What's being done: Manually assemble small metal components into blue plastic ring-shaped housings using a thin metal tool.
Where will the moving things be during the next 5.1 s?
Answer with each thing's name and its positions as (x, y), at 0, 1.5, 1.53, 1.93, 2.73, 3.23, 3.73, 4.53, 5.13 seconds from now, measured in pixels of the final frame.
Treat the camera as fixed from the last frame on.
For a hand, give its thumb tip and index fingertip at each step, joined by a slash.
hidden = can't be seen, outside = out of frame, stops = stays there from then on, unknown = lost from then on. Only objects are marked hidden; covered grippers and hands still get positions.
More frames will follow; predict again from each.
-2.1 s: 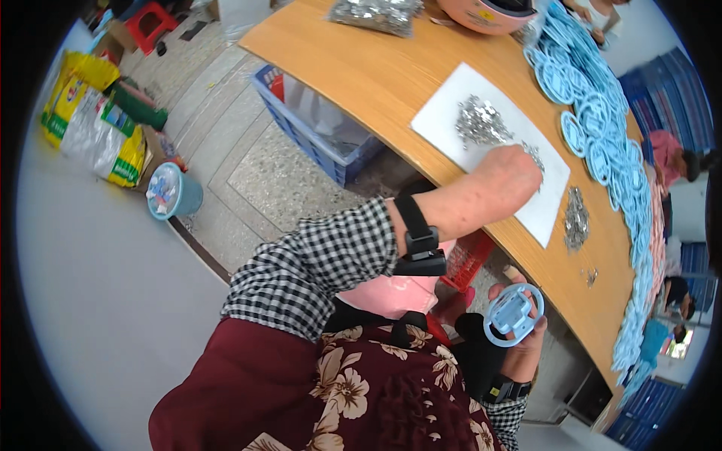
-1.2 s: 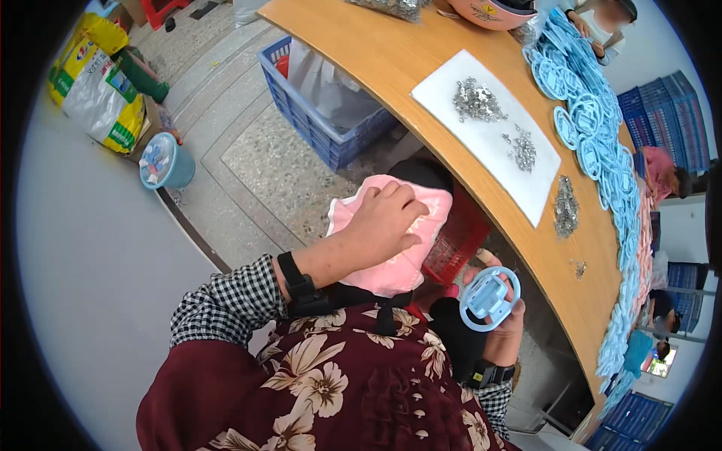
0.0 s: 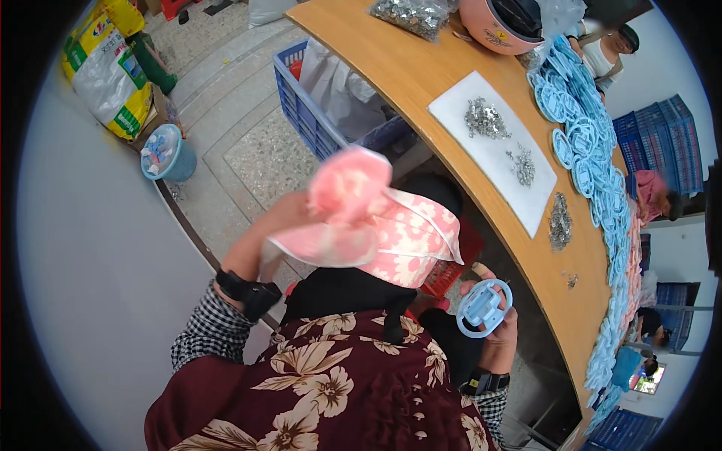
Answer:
blue plastic ring housing: (484, 308) (483, 304) (483, 303) (477, 295) (534, 333) (544, 334) (536, 328) (533, 275) (531, 274)
pink floral cloth: (370, 220) (350, 145) (350, 144) (339, 148) (362, 156) stops
thin metal tool: hidden hidden hidden hidden hidden (572, 330) hidden hidden (569, 273)
left hand: (332, 213)/(329, 189) (347, 122)/(337, 110) (347, 120)/(336, 109) (335, 140)/(336, 130) (464, 287)/(469, 269) (546, 312)/(538, 311) (547, 313)/(543, 308) (546, 253)/(548, 256) (549, 250)/(545, 257)
right hand: (513, 313)/(476, 268) (511, 300)/(479, 274) (511, 300)/(479, 274) (492, 291)/(472, 262) (541, 338)/(550, 299) (569, 357)/(562, 296) (549, 333)/(542, 329) (557, 276)/(556, 279) (556, 265)/(558, 266)

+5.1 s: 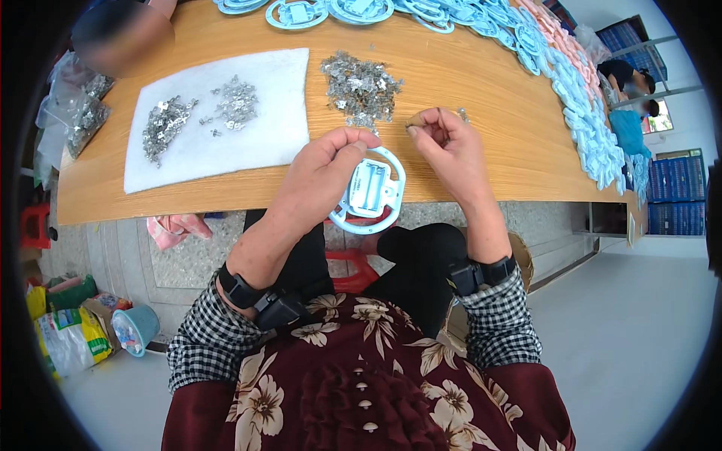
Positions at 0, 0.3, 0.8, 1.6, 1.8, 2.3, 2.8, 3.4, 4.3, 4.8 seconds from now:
blue plastic ring housing: (367, 189) (366, 193) (365, 190) (351, 169) (365, 176) (362, 172) (337, 220) (337, 219) (357, 218) (352, 195)
thin metal tool: (441, 124) (439, 137) (437, 158) (432, 190) (447, 180) (444, 175) (436, 158) (427, 137) (429, 164) (427, 186)
small metal contact: (411, 129) (391, 146) (406, 136) hidden hidden hidden hidden hidden hidden hidden
small metal contact: hidden hidden hidden hidden hidden hidden hidden (379, 139) (375, 173) (383, 174)
left hand: (361, 142)/(374, 147) (369, 139)/(380, 151) (358, 148)/(373, 142) (318, 154)/(341, 147) (331, 143)/(357, 146) (331, 134)/(350, 128) (325, 177)/(341, 178) (329, 174)/(345, 172) (365, 173)/(364, 178) (340, 148)/(355, 151)
right hand: (412, 132)/(417, 128) (401, 150)/(400, 143) (416, 142)/(411, 133) (391, 191)/(384, 196) (409, 179)/(397, 184) (402, 176)/(391, 177) (405, 159)/(412, 156) (386, 149)/(387, 140) (387, 181)/(385, 177) (391, 182)/(395, 178)

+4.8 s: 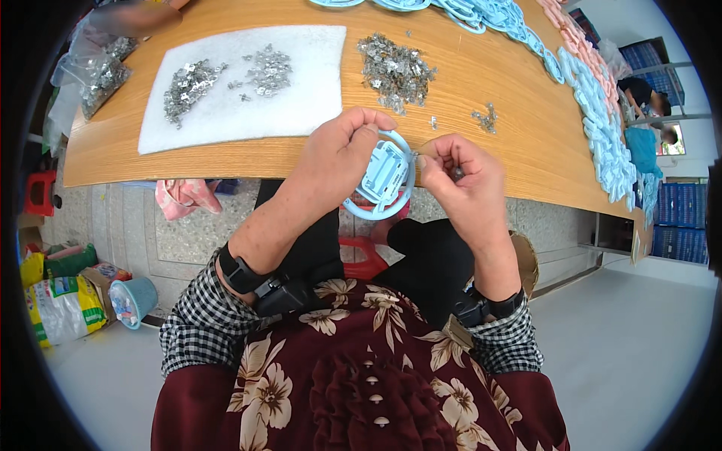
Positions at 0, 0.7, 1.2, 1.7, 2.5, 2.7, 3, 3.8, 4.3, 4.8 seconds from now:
blue plastic ring housing: (380, 175) (383, 175) (386, 174) (384, 173) (387, 192) (385, 203) (356, 181) (361, 192) (331, 210) (282, 158)
thin metal tool: (457, 173) (426, 188) (404, 199) (420, 187) (469, 168) (466, 175) (473, 175) (458, 185) hidden hidden
left hand: (373, 125)/(387, 131) (374, 125)/(388, 129) (373, 124)/(385, 126) (371, 124)/(384, 129) (385, 165)/(401, 135) (387, 181)/(398, 155) (355, 140)/(392, 161) (368, 169)/(399, 201) (323, 181)/(350, 146) (280, 123)/(298, 111)
right hand: (423, 165)/(426, 161) (418, 166)/(422, 163) (419, 189)/(408, 161) (421, 179)/(421, 157) (428, 170)/(412, 181) (424, 178)/(408, 189) (417, 184)/(418, 162) (408, 198)/(402, 175) (381, 165)/(380, 147) (306, 89)/(302, 83)

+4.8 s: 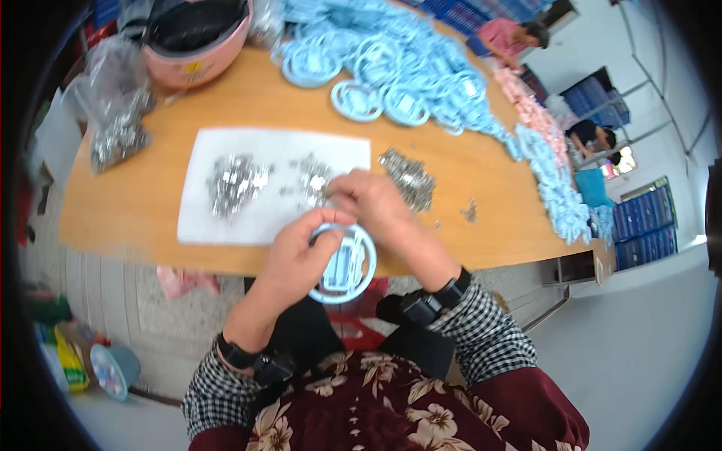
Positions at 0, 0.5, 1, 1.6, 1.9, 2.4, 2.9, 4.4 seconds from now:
blue plastic ring housing: (340, 263) (325, 261) (311, 254) (413, 260) stops
thin metal tool: hidden hidden hidden (473, 234) (468, 239) (447, 236) (434, 269) hidden
small metal contact: hidden hidden (360, 157) (441, 241) (438, 241) (418, 237) hidden hidden
left hand: (337, 235)/(349, 224) (327, 232)/(337, 230) (299, 217)/(313, 211) (412, 232)/(407, 224) (411, 231)/(406, 226) (404, 223)/(399, 225) stops
right hand: (339, 199)/(335, 192) (329, 202)/(333, 194) (364, 186)/(364, 185) (449, 241)/(442, 240) (443, 245)/(440, 242) (424, 239)/(422, 239) (430, 252)/(428, 244) (445, 249)/(437, 245)

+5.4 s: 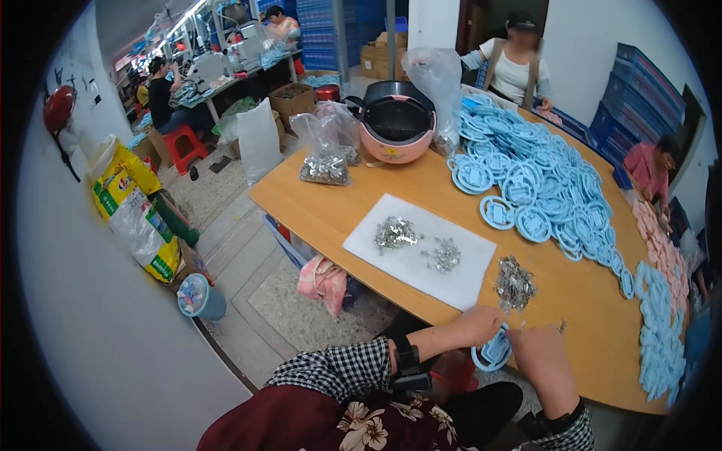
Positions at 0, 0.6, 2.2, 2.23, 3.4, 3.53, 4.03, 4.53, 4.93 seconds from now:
blue plastic ring housing: (491, 346) (499, 352) (476, 347) (476, 346) (543, 441) outside hidden hidden hidden
thin metal tool: hidden (544, 346) (524, 350) (524, 350) outside outside hidden hidden hidden
cardboard box of blue housings: (538, 449) (538, 449) (538, 449) (538, 449) (538, 449) (538, 449) outside outside (530, 450)
left hand: (501, 319)/(493, 326) (507, 321)/(514, 326) (500, 333)/(516, 335) (499, 333)/(517, 336) (488, 377)/(500, 375) (480, 374)/(490, 373) (439, 369)/(446, 367) (424, 339)/(430, 338) (376, 307)/(378, 310)
right hand: (513, 344)/(513, 340) (532, 348)/(520, 352) (502, 359)/(495, 361) (503, 358)/(494, 360) outside outside outside (490, 439)/(489, 442) unknown

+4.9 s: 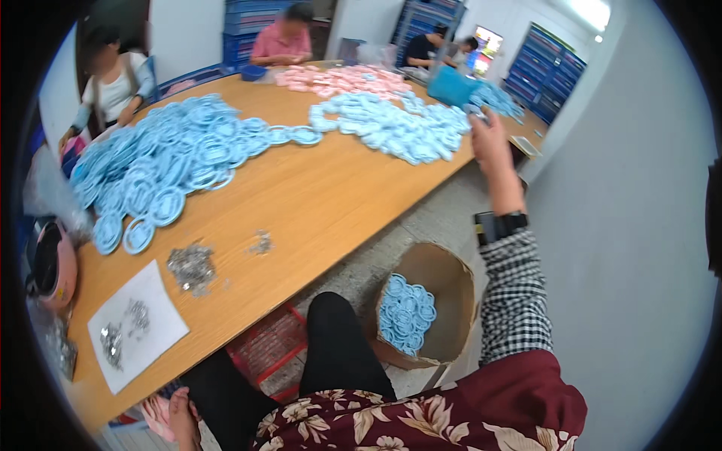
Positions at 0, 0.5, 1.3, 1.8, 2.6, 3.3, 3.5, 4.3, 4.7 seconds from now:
thin metal tool: hidden hidden (290, 374) hidden hidden (287, 226) (295, 230) stops
red plastic stool: hidden hidden (287, 400) (312, 405) (289, 385) (269, 388) stops
left hand: (184, 390)/(188, 389) outside unknown
right hand: (470, 113)/(473, 110) (323, 362)/(319, 366) (296, 380)/(293, 380) (313, 406)/(318, 400) (281, 375)/(286, 371) (290, 223)/(289, 223) (297, 227)/(301, 228) stops

